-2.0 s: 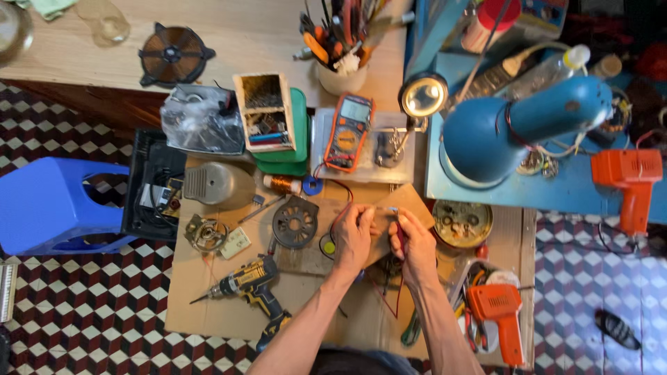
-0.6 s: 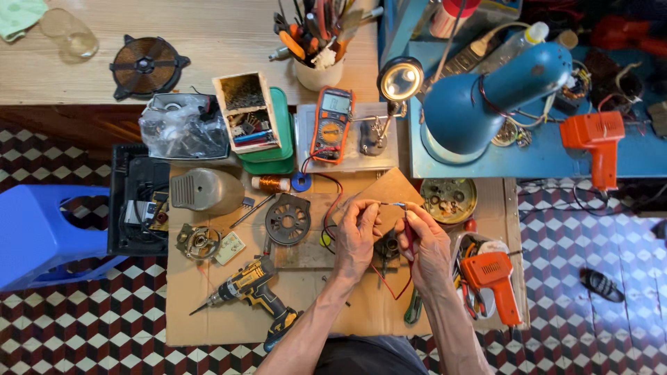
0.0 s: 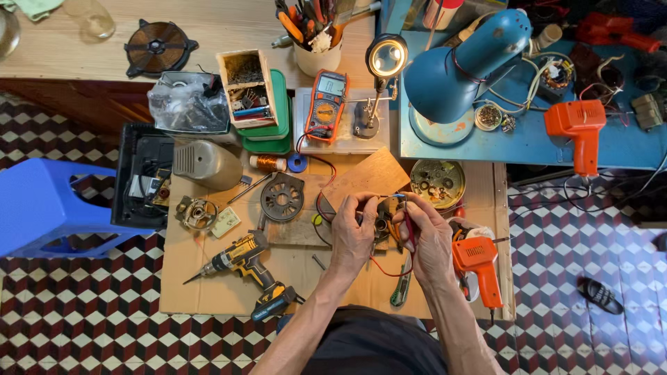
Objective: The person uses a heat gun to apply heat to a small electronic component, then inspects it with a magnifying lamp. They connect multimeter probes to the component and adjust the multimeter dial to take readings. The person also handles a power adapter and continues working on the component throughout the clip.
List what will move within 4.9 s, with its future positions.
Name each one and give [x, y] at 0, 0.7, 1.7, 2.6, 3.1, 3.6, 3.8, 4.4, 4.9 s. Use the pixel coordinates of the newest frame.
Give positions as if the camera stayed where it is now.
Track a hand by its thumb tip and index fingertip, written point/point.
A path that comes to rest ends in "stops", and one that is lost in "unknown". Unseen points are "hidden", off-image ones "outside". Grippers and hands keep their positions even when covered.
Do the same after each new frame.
small blue electronic component: [399, 196] [420, 211] [381, 218] [384, 215] [393, 209] [396, 201] [397, 198] [389, 197] [388, 197]
red test probe of the orange multimeter: [410, 226] hidden hidden [398, 248] [403, 241] [400, 234] [399, 232] [395, 232] [394, 233]
black test probe: [360, 214] hidden [352, 278] [348, 280] [357, 266] hidden hidden hidden hidden
left hand: [373, 200]/[372, 198] [396, 213]/[397, 213] [367, 216]/[370, 222] [349, 213]/[359, 222] [325, 217]/[341, 228] [373, 202]/[381, 205] [355, 199]/[361, 202] [372, 203]/[375, 196] [369, 205]/[373, 198]
right hand: [415, 205]/[406, 195] [413, 212]/[406, 208] [403, 217]/[385, 213] [399, 222]/[389, 207] [406, 219]/[402, 204] [380, 213]/[374, 204] [407, 208]/[406, 197] [401, 208]/[397, 195] [399, 207]/[396, 194]

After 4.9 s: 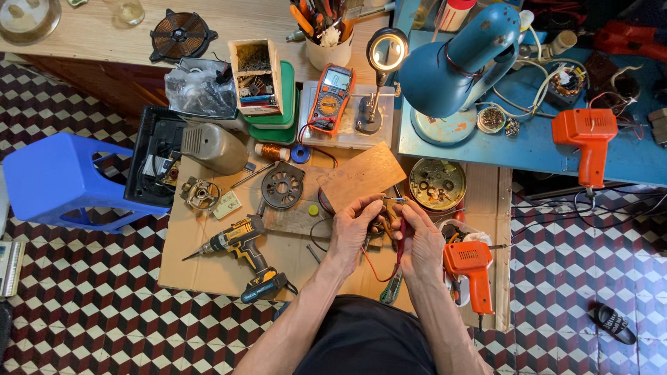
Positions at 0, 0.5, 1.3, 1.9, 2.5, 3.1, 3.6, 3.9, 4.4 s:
small blue electronic component: [398, 199] [398, 202] [387, 206] [389, 210] [383, 216] [349, 203] [343, 219] [361, 222] [407, 214]
red test probe of the orange multimeter: [401, 235] [402, 237] [392, 236] [393, 244] [391, 245] hidden hidden hidden hidden
left hand: [378, 204]/[382, 198] [377, 205]/[382, 198] [363, 208]/[369, 204] [365, 214]/[372, 210] [363, 215]/[369, 211] [333, 200]/[338, 207] [333, 209]/[336, 209] [357, 206]/[359, 212] [395, 202]/[395, 203]
right hand: [409, 210]/[406, 198] [409, 210]/[406, 199] [399, 213]/[395, 204] [400, 218]/[396, 208] [397, 224]/[391, 215] [352, 246]/[348, 257] [397, 240]/[395, 246] [423, 225]/[421, 234] [414, 222]/[414, 215]

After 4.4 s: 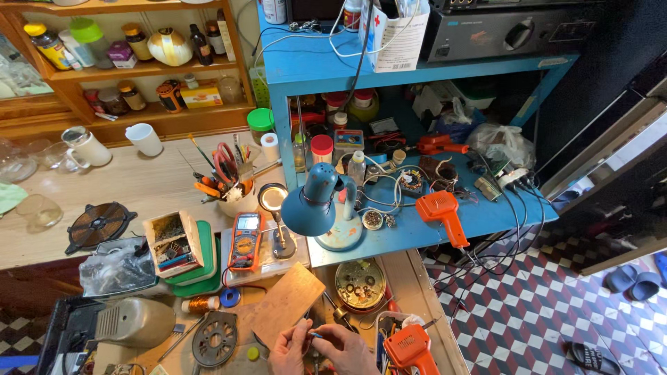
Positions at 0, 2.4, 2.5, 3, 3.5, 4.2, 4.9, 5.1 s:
black analog multimeter: hidden [416, 130] [430, 135] [431, 211] [287, 357] [208, 341] [211, 337] [210, 325]
long red test probe of the analog multimeter: hidden [396, 149] [405, 159] [410, 272] outside outside outside outside
left hand: [302, 325]/[304, 325] [282, 322]/[277, 328] [279, 316]/[273, 321] [254, 310]/[259, 300] [283, 371]/outside [205, 353]/[190, 354] [180, 335]/[191, 343] [182, 328]/[192, 337]
right hand: [319, 341]/[319, 333] [401, 154]/[422, 119] [413, 161]/[439, 125] [410, 263]/[442, 211] outside/[299, 331] outside/[227, 373] outside outside

